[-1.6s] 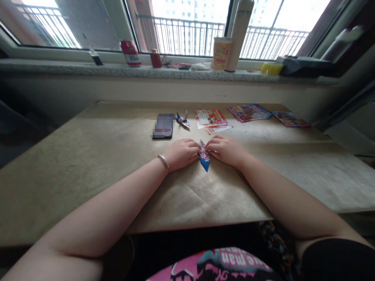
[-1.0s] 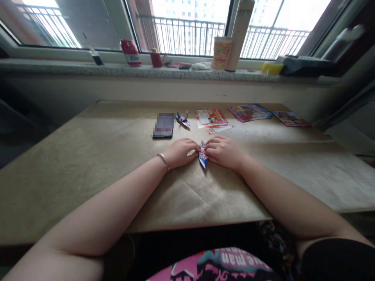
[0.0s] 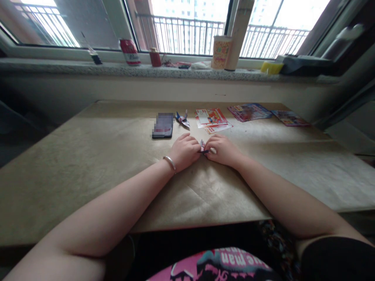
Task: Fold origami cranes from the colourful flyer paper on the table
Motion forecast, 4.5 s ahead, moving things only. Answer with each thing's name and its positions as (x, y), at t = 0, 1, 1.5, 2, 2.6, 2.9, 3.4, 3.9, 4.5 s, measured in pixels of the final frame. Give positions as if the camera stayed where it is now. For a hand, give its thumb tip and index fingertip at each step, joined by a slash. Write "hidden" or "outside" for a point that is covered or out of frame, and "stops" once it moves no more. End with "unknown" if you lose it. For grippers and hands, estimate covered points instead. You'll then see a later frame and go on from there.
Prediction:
left hand: (201, 152)/(199, 154) (200, 150)/(198, 152) (200, 151)/(199, 152) (201, 150)/(198, 151) (201, 150)/(198, 150) (201, 149)/(199, 145) (202, 149)/(200, 148) stops
right hand: (206, 153)/(205, 153) (207, 153)/(207, 153) (206, 151)/(206, 152) (205, 149)/(208, 151) (205, 149)/(206, 144) (205, 150)/(205, 148) stops

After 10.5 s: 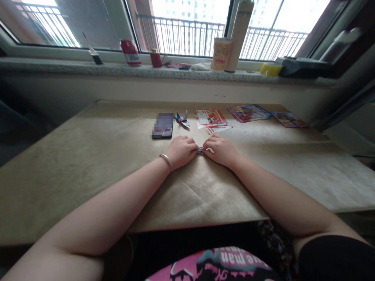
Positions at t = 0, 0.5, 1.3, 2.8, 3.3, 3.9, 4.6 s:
left hand: (198, 151)/(197, 152) (199, 149)/(196, 152) (198, 150)/(198, 151) (200, 145)/(198, 148) (199, 146)/(199, 139) (200, 149)/(197, 151) (200, 150)/(199, 152)

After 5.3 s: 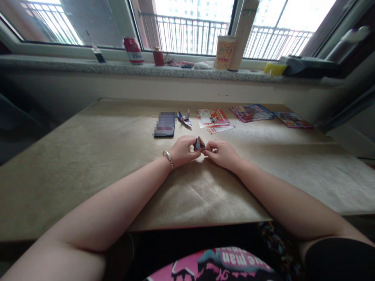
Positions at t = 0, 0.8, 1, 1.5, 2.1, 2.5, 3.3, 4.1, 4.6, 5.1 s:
right hand: (204, 152)/(207, 155) (206, 147)/(204, 144) (208, 146)/(204, 143) (208, 147)/(205, 144) (205, 146)/(206, 141) (204, 146)/(207, 143) (207, 149)/(207, 146) (209, 150)/(208, 148) stops

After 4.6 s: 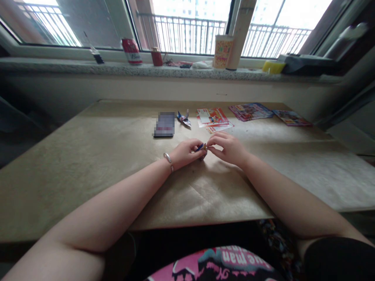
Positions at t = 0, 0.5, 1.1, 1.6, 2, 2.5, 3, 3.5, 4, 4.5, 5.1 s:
blue patterned origami crane: (203, 151) (202, 149) (200, 148) (199, 146) (199, 145) (198, 145) (198, 144) (197, 142) (201, 144) stops
left hand: (206, 152)/(204, 153) (207, 150)/(203, 152) (207, 147)/(203, 149) (206, 147)/(202, 148) (206, 146)/(202, 147) (204, 146)/(201, 147) (204, 145)/(200, 148) (204, 144)/(201, 146) (209, 143)/(205, 142) (204, 146)/(202, 145) (205, 147)/(202, 145)
right hand: (209, 149)/(208, 149) (208, 148)/(207, 149) (208, 147)/(208, 149) (208, 147)/(209, 148) (206, 147)/(208, 149) (206, 148)/(207, 150) (202, 146)/(206, 149) (201, 146)/(206, 148) (201, 146)/(204, 147) (205, 144)/(207, 144) (201, 150)/(209, 150)

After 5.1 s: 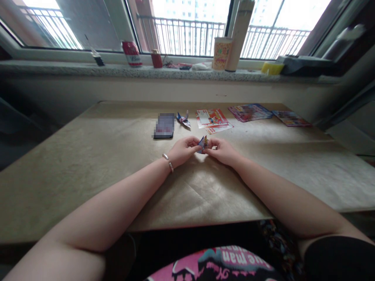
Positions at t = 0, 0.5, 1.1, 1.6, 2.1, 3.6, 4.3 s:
left hand: (205, 148)/(202, 146) (202, 147)/(201, 147) (203, 148)/(202, 146) (200, 146)/(197, 147) (201, 144)/(204, 143) (205, 145)/(205, 145) (200, 140)/(195, 142)
right hand: (201, 151)/(208, 151) (202, 150)/(209, 150) (207, 142)/(206, 145) (204, 144)/(207, 146) (206, 141)/(209, 142) (205, 142)/(204, 141) (205, 140)/(209, 142)

